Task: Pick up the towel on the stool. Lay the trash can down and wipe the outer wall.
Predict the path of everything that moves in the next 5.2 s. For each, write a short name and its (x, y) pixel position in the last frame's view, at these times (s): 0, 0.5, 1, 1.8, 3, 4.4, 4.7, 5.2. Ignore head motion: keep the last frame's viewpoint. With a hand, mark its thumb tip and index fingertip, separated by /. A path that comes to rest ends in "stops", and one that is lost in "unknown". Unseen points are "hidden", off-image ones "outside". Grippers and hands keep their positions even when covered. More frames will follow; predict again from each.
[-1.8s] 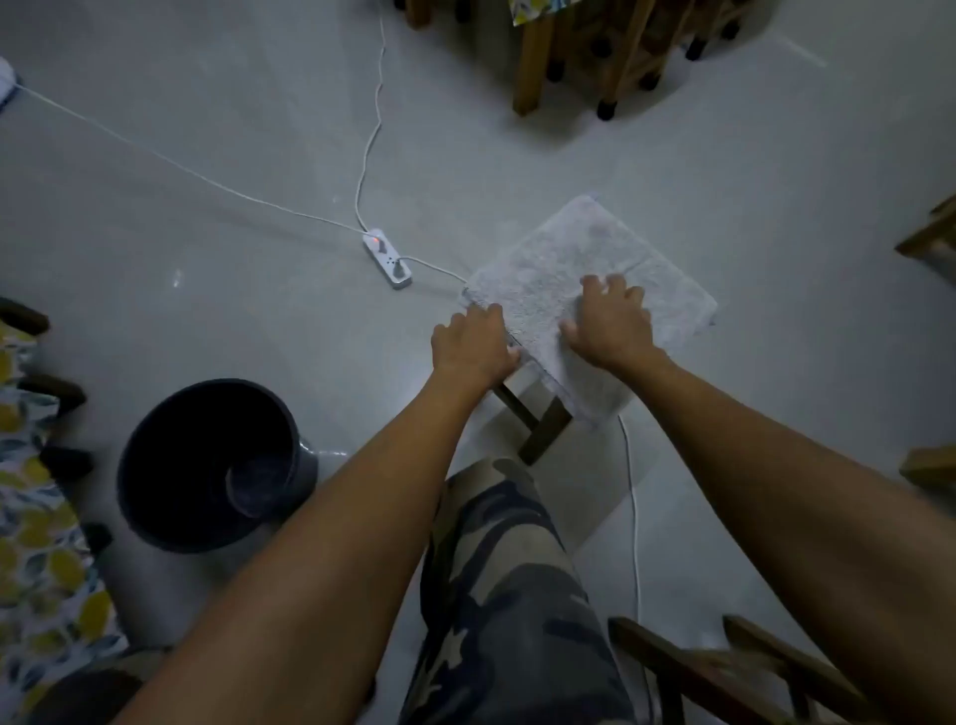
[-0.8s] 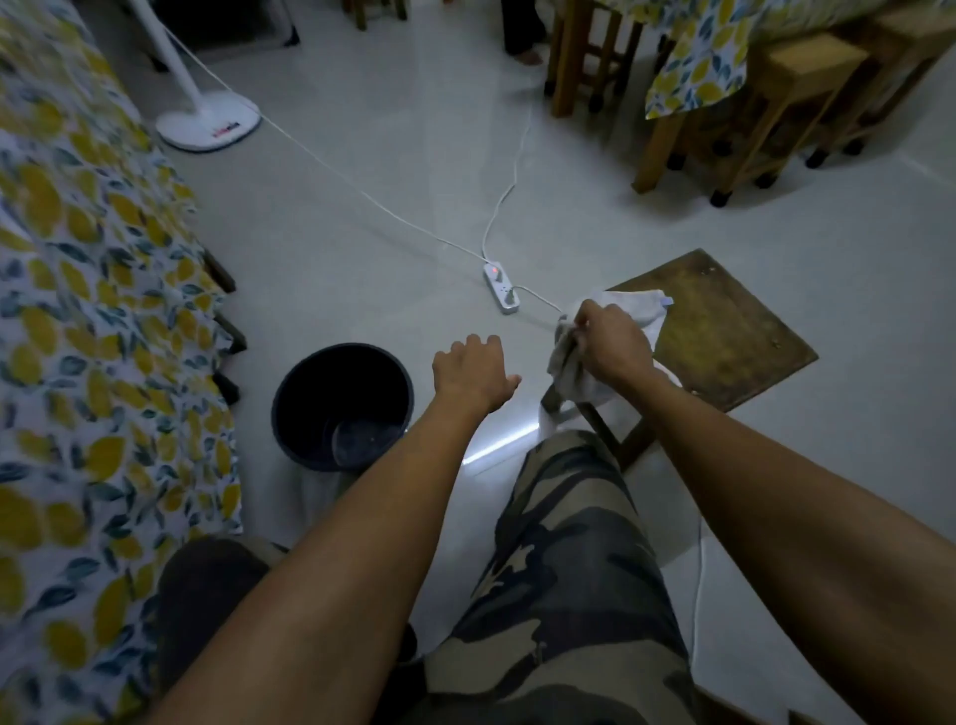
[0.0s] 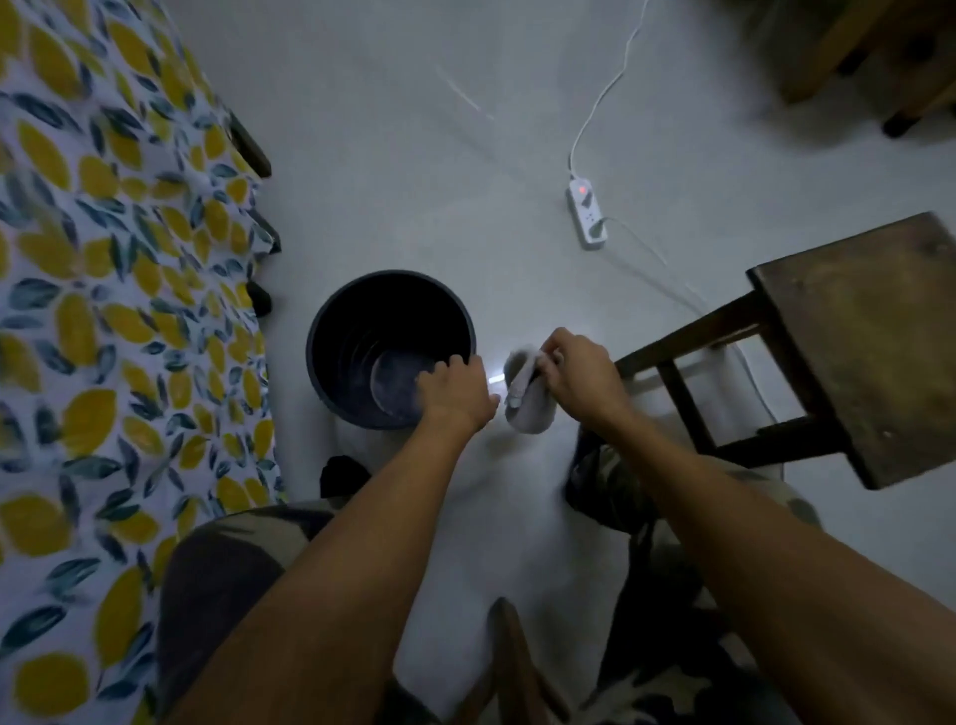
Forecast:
white towel: (526, 390) (541, 361) (559, 343) (527, 360) (535, 359) (545, 382) (490, 400) (552, 376)
black plastic trash can: (390, 348) (390, 349) (447, 343) (485, 388) (474, 401) (476, 402) stops
left hand: (499, 392)/(474, 366) (470, 376)/(479, 362) (451, 338)/(456, 321) (470, 397)/(452, 321) (462, 421)/(456, 329) (460, 420)/(463, 329) (458, 401)/(462, 325) (457, 429)/(463, 335)
right hand: (542, 350)/(547, 353) (554, 339)/(557, 340) (579, 311)/(581, 314) (547, 343)/(550, 344) (524, 378)/(532, 353) (533, 419)/(544, 392) (466, 436)/(459, 413) (560, 369)/(560, 375)

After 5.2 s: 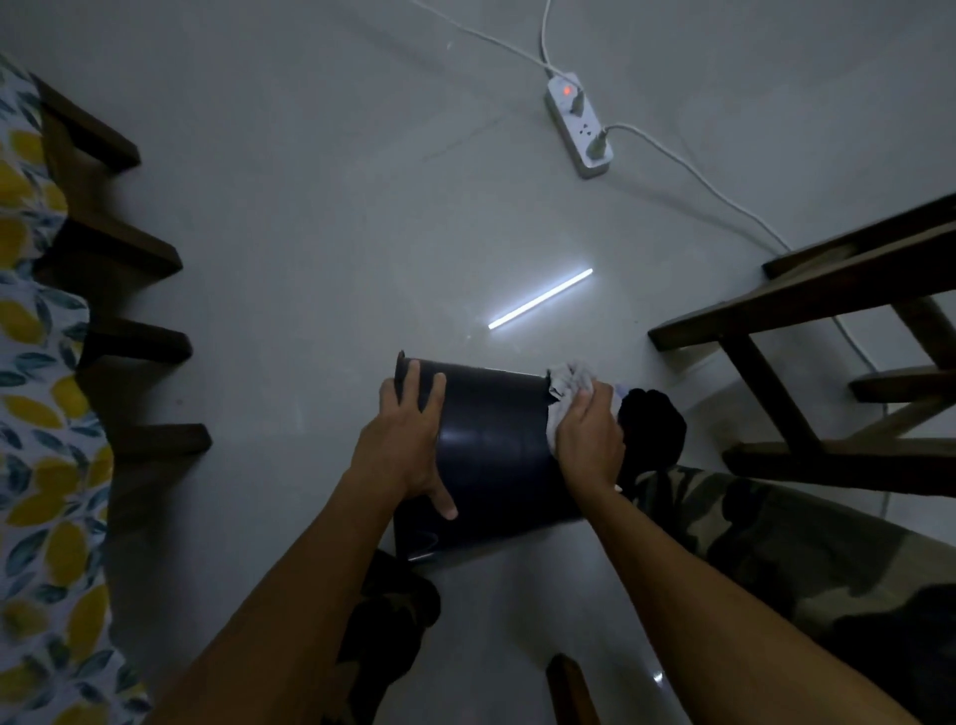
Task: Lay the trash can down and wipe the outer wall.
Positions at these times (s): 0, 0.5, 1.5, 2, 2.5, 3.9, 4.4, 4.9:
white towel: (577, 398) (536, 327) (498, 380) (525, 315) (469, 335) (538, 325) (564, 427) (514, 452)
black plastic trash can: (485, 451) (446, 354) (455, 410) (458, 414) (468, 421) (441, 361) (462, 436) (463, 452)
left hand: (459, 520)/(440, 371) (431, 430)/(408, 336) (469, 447)/(384, 350) (470, 467)/(388, 352) (471, 469)/(386, 358) (434, 445)/(384, 345) (461, 486)/(416, 424) (479, 497)/(403, 421)
right hand: (587, 390)/(587, 392) (554, 327)/(533, 336) (445, 434)/(442, 391) (470, 317)/(473, 313) (420, 379)/(420, 343) (551, 288)/(545, 300) (574, 414)/(571, 397) (439, 527)/(454, 457)

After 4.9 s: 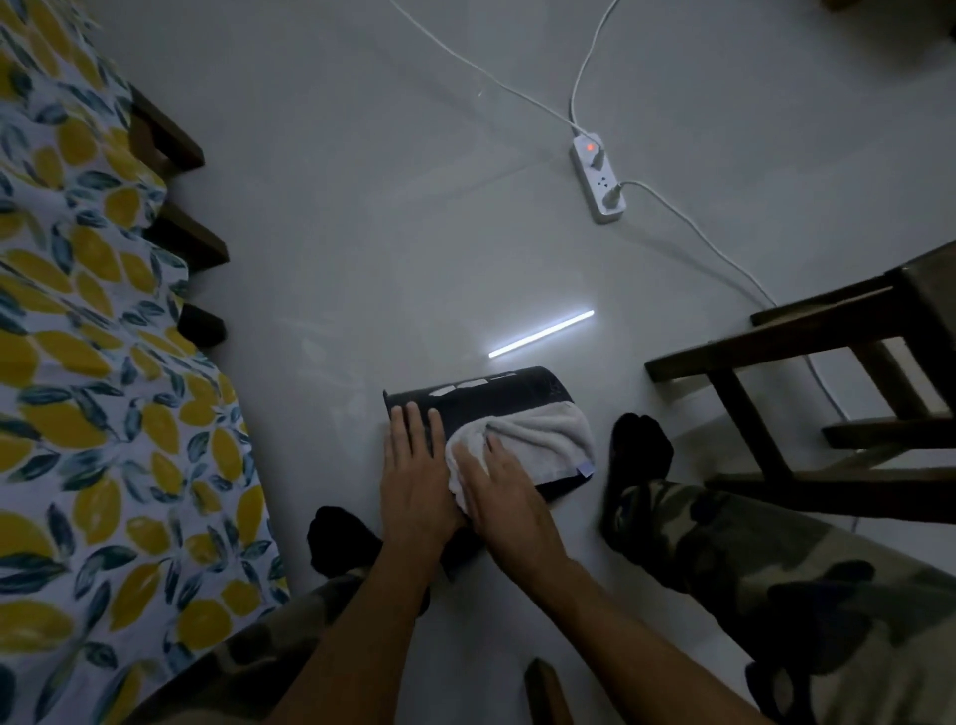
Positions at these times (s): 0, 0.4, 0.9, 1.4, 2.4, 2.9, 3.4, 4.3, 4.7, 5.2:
white towel: (523, 445) (514, 411) (538, 407) (545, 353) (490, 372) (470, 369) (452, 384) (521, 382) (518, 365) (567, 396)
black plastic trash can: (478, 441) (481, 458) (486, 468) (487, 462) (505, 459) (500, 459) (508, 459) (496, 457) (504, 457) (498, 449)
left hand: (488, 483)/(428, 408) (490, 515)/(421, 410) (495, 525)/(437, 417) (506, 525)/(437, 416) (508, 522)/(448, 415) (509, 529)/(450, 419) (511, 531)/(444, 427) (512, 526)/(446, 420) stops
right hand: (450, 505)/(468, 445) (453, 447)/(446, 413) (503, 432)/(506, 403) (493, 357)/(506, 367) (463, 397)/(448, 393) (466, 358)/(463, 357) (428, 391)/(420, 392) (482, 408)/(479, 397) (513, 364)/(532, 368) (574, 389)/(572, 401)

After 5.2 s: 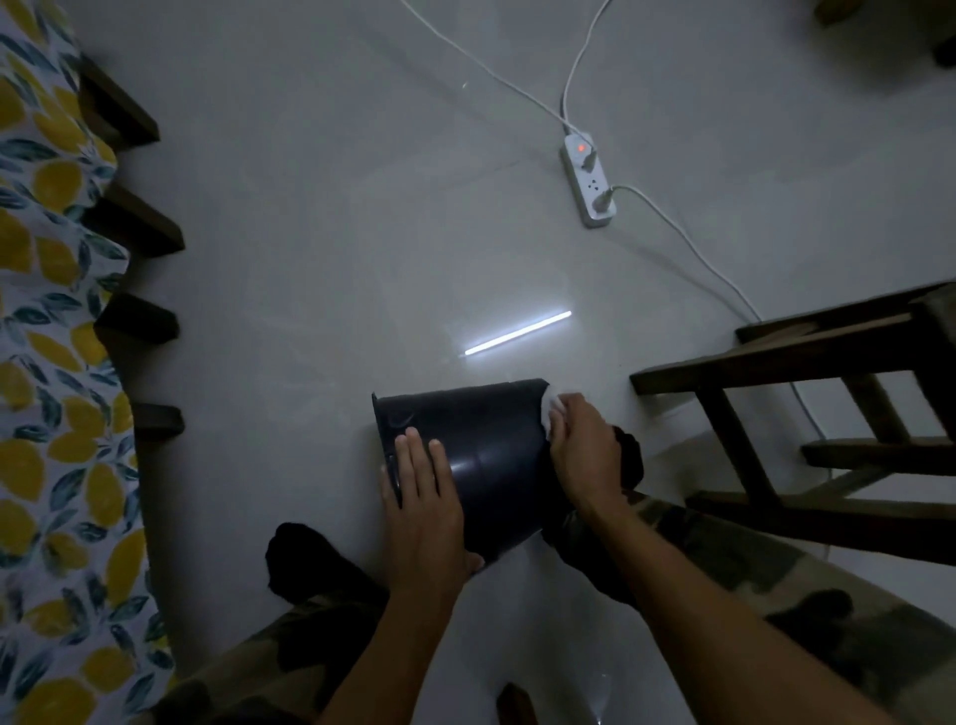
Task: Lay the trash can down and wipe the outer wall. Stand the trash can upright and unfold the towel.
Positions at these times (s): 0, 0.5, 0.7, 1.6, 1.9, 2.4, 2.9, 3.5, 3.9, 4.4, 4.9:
white towel: (551, 414) (498, 421) (516, 412) (551, 477) (567, 439) (540, 559) outside outside outside hidden hidden
black plastic trash can: (475, 463) (400, 433) (395, 434) (417, 406) stops
left hand: (493, 550)/(429, 440) (402, 510)/(398, 410) (456, 477)/(470, 408) (574, 571)/(562, 437) (585, 573)/(531, 423) (559, 604)/(479, 409) outside outside unknown
right hand: (559, 406)/(556, 419) (493, 429)/(491, 421) (518, 424)/(512, 412) (556, 442)/(541, 442) (543, 471)/(538, 458) (547, 548)/(520, 456) outside/(634, 517) unknown

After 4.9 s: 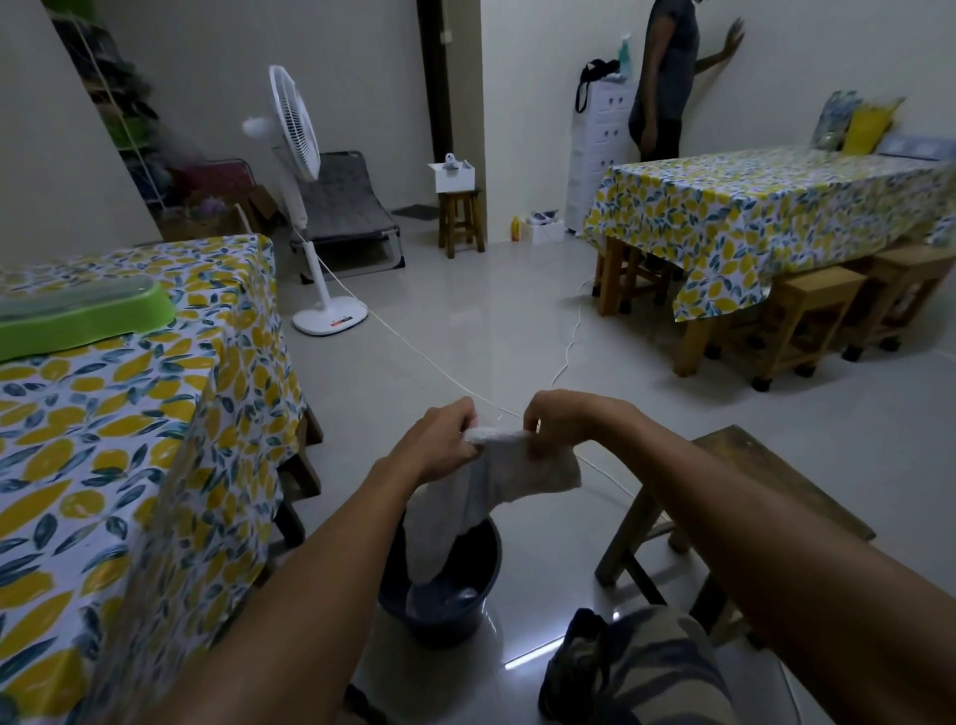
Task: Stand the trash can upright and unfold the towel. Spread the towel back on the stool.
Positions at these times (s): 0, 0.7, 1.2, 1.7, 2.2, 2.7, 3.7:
white towel: (478, 481) (561, 494) (678, 510) (745, 526) (748, 499) (734, 510) (740, 505)
left hand: (476, 448)/(470, 436) (524, 467)/(509, 456) (605, 455)/(599, 444) (648, 456)/(634, 434) (687, 402)/(686, 397) (715, 407)/(709, 398) (757, 485)/(738, 464)
right hand: (532, 450)/(534, 441) (595, 423)/(589, 419) (763, 461)/(764, 465) (834, 523)/(850, 523) (829, 499)/(837, 503) (835, 502)/(848, 501) (786, 493)/(793, 480)

